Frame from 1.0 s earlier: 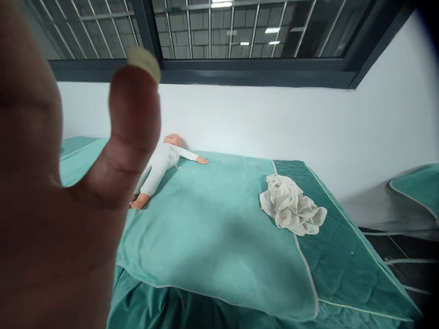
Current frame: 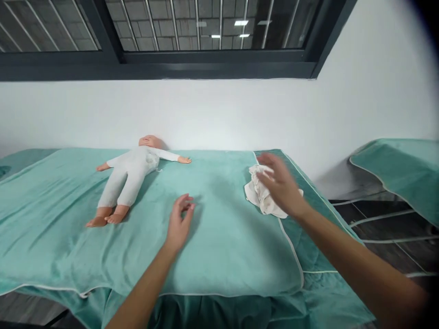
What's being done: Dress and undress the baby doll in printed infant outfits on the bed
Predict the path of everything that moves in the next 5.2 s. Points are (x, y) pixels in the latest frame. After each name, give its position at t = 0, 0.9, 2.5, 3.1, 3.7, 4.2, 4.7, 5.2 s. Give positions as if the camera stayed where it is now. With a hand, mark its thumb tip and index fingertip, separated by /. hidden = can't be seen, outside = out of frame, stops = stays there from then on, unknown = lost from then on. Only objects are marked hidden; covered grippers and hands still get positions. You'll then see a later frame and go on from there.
cream printed baby shirt: (261, 192) (194, 204) (202, 199) (200, 205) (101, 287) (123, 219) (194, 217) (199, 211)
cream printed baby pants: hidden hidden hidden (269, 187) (273, 198) stops
left hand: (191, 203)/(187, 194) (189, 194)/(186, 187) (183, 192)/(184, 190) (182, 190)/(182, 183) (154, 163)/(166, 164) (116, 171)/(120, 166) (166, 188)/(162, 183) (193, 192)/(193, 185)

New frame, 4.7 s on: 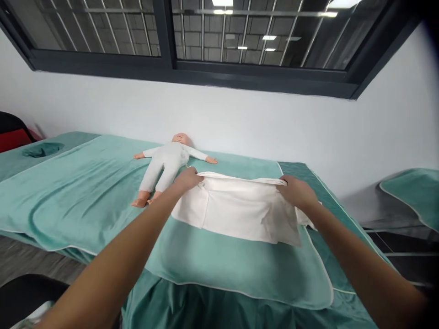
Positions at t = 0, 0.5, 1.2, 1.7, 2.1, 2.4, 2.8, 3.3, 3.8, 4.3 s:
cream printed baby shirt: (239, 208) (234, 208) (233, 195) (233, 197) (229, 198) (226, 195) (223, 194) (246, 193) (246, 195) (251, 195)
left hand: (203, 180)/(199, 175) (221, 188)/(221, 182) (225, 176)/(221, 167) (224, 179)/(218, 173) (224, 182)/(219, 177) (193, 194)/(193, 188) (190, 194)/(189, 193) (230, 199)/(233, 197) (216, 189)/(211, 180) (215, 190)/(214, 188)
right hand: (278, 187)/(277, 185) (246, 192)/(248, 184) (242, 179)/(249, 171) (242, 179)/(246, 174) (238, 184)/(233, 181) (240, 185)/(235, 179) (239, 186)/(232, 187) (228, 174)/(225, 174) (229, 181)/(227, 177) (236, 183)/(234, 180)

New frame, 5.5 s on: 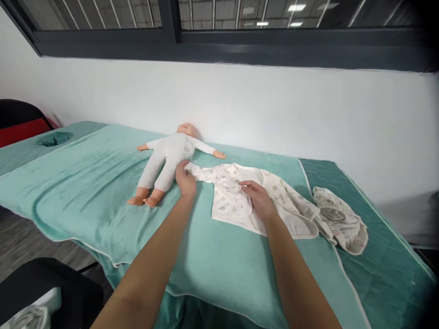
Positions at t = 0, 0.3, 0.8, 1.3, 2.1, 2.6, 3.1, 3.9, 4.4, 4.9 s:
left hand: (188, 172)/(189, 162) (190, 169)/(194, 160) (217, 195)/(220, 188) (222, 214)/(227, 214) (227, 222)/(231, 216) (207, 206)/(210, 201) (200, 206)/(203, 196) (207, 205)/(212, 202) stops
right hand: (242, 187)/(240, 186) (241, 189)/(238, 193) (252, 178)/(244, 177) (248, 183)/(243, 178) (246, 181)/(246, 176) (241, 177)/(239, 172) (218, 178)/(215, 171) (283, 185)/(282, 193) (293, 193)/(296, 192) (310, 188)/(308, 183)

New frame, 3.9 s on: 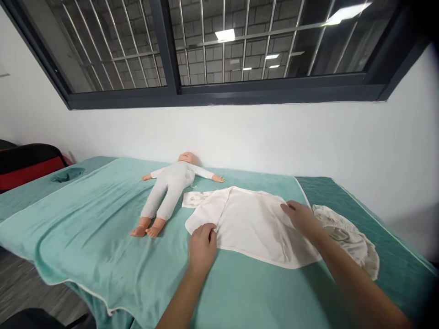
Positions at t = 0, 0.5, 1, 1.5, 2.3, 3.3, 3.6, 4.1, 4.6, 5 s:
right hand: (283, 205)/(284, 214) (297, 213)/(300, 212) (311, 207)/(308, 201) (290, 201)/(288, 198) (297, 212)/(296, 208) (282, 209)/(279, 199) (268, 200)/(271, 201) (271, 192)/(272, 193) (271, 199)/(272, 197) (279, 193)/(284, 205)

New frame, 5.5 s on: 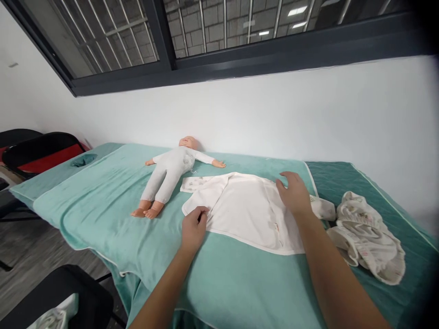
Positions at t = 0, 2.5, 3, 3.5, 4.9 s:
baby doll with white cloth body: (179, 160) (249, 175) (246, 187) (257, 188) (261, 190)
cream printed baby shirt: (246, 211) (288, 228) (288, 228) hidden hidden
left hand: (203, 213)/(208, 212) (227, 180)/(237, 177) (224, 185)/(230, 189) unknown
right hand: (278, 181)/(279, 174) (247, 143)/(254, 140) (248, 161)/(252, 157) (214, 184)/(215, 177) (212, 185)/(218, 181)

